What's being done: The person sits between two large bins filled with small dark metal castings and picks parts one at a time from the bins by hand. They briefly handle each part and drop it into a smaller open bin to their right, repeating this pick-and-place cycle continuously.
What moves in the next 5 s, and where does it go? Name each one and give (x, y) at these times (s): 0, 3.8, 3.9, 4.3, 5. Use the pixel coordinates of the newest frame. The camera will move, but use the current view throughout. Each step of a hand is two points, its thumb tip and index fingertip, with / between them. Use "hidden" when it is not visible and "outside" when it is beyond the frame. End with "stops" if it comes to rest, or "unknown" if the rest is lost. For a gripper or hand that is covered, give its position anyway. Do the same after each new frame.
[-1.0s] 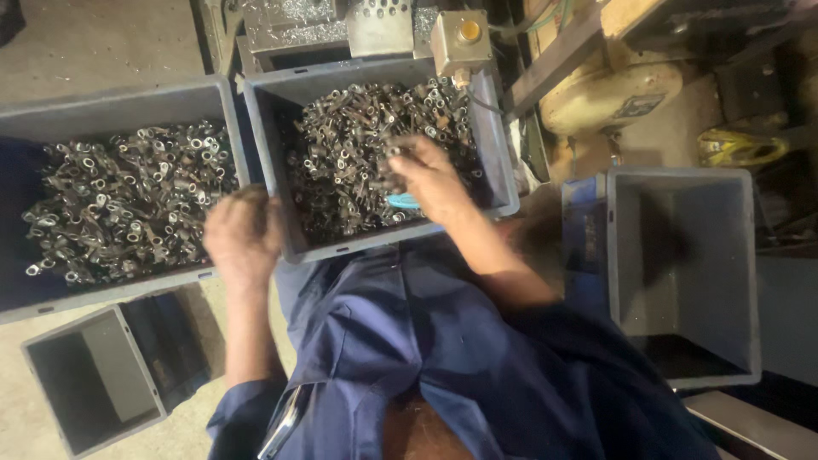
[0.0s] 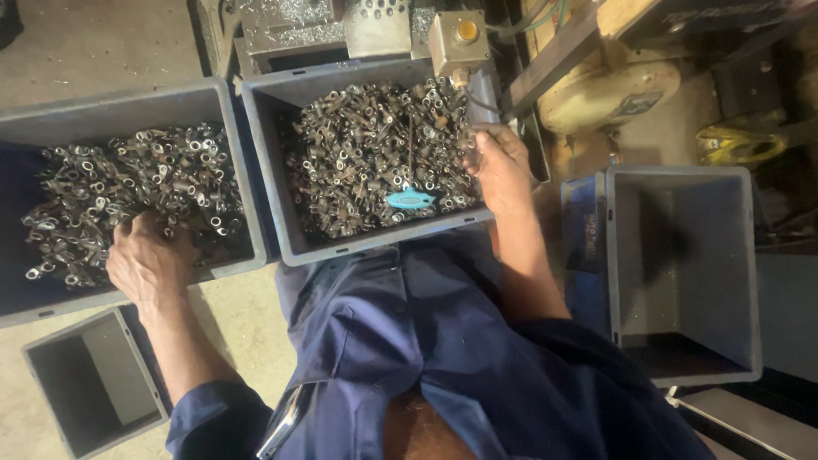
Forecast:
left hand: (181, 229)/(155, 219) (151, 236)/(131, 224) (155, 234)/(132, 227) (157, 234)/(126, 226) (159, 233)/(125, 220)
right hand: (481, 137)/(478, 130) (401, 25)/(423, 25) unknown

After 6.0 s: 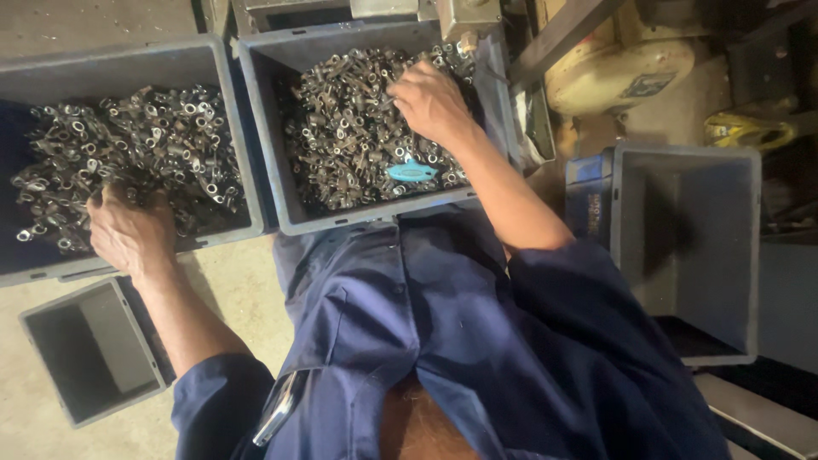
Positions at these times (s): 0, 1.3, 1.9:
left hand: (162, 198)/(125, 187) (118, 182)/(102, 184) (92, 195)/(80, 181)
right hand: (396, 102)/(392, 94) outside/(446, 1) outside

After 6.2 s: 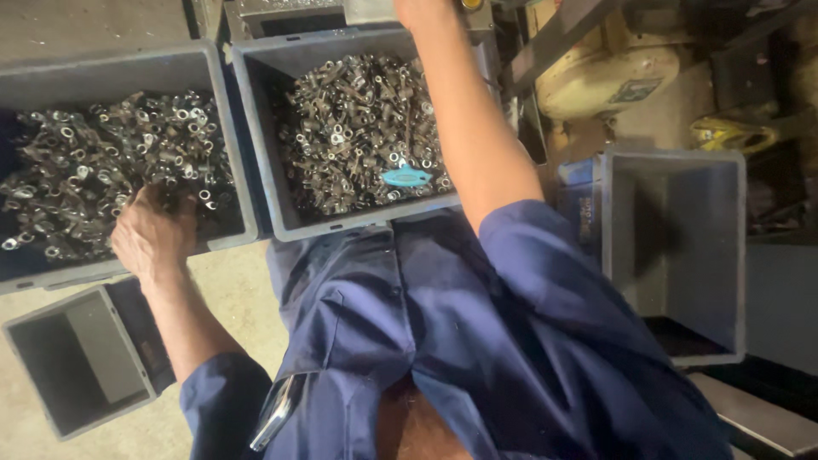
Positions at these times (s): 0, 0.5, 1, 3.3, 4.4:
left hand: (193, 196)/(166, 189) (191, 200)/(167, 191) (189, 195)/(168, 186) (117, 194)/(115, 200) (327, 156)/(331, 142)

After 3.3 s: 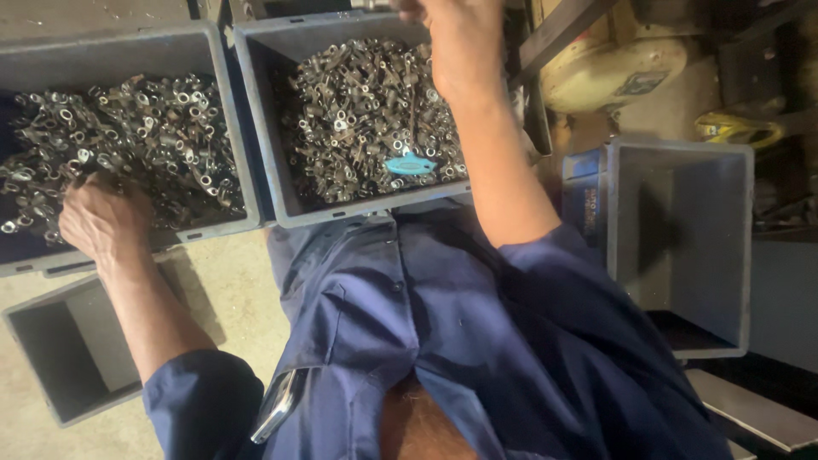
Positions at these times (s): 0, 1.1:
left hand: (117, 181)/(115, 187) (330, 143)/(335, 128)
right hand: outside (338, 116)/(319, 107)

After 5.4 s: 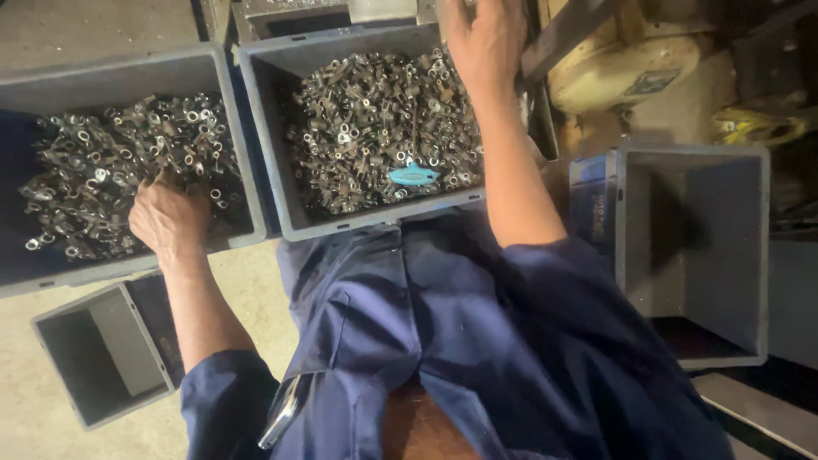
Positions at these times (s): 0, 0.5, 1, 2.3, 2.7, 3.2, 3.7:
small dark metal casting: hidden hidden hidden (329, 134) (338, 145) (339, 164) (343, 163)
left hand: (190, 186)/(177, 179) (175, 187)/(168, 189) (158, 189)/(157, 180) (336, 166)/(340, 158) (353, 180)/(347, 172) (329, 173)/(319, 154) (340, 164)/(328, 163)
right hand: outside (457, 15)/outside (425, 128)/(429, 105) (344, 139)/(329, 133) (354, 154)/(339, 135) (355, 177)/(336, 162) (351, 176)/(339, 153)

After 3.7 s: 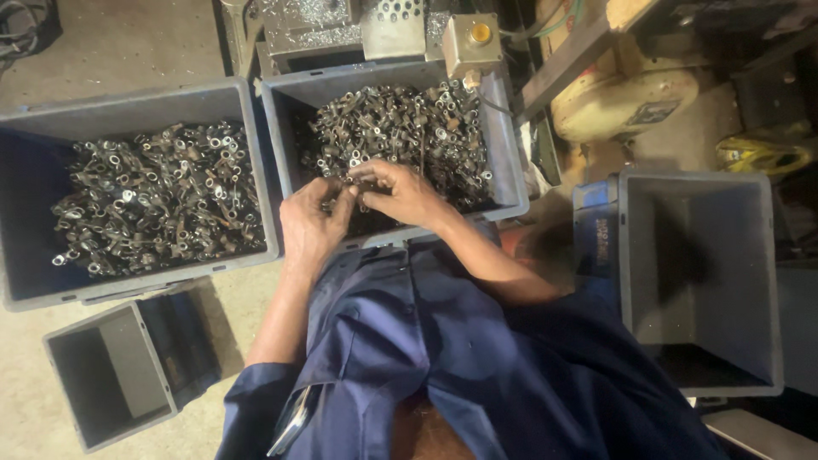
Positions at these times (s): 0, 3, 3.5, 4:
left hand: (351, 188)/(340, 187) (220, 221)/(196, 211) (224, 218)/(200, 208) (227, 219)/(203, 211)

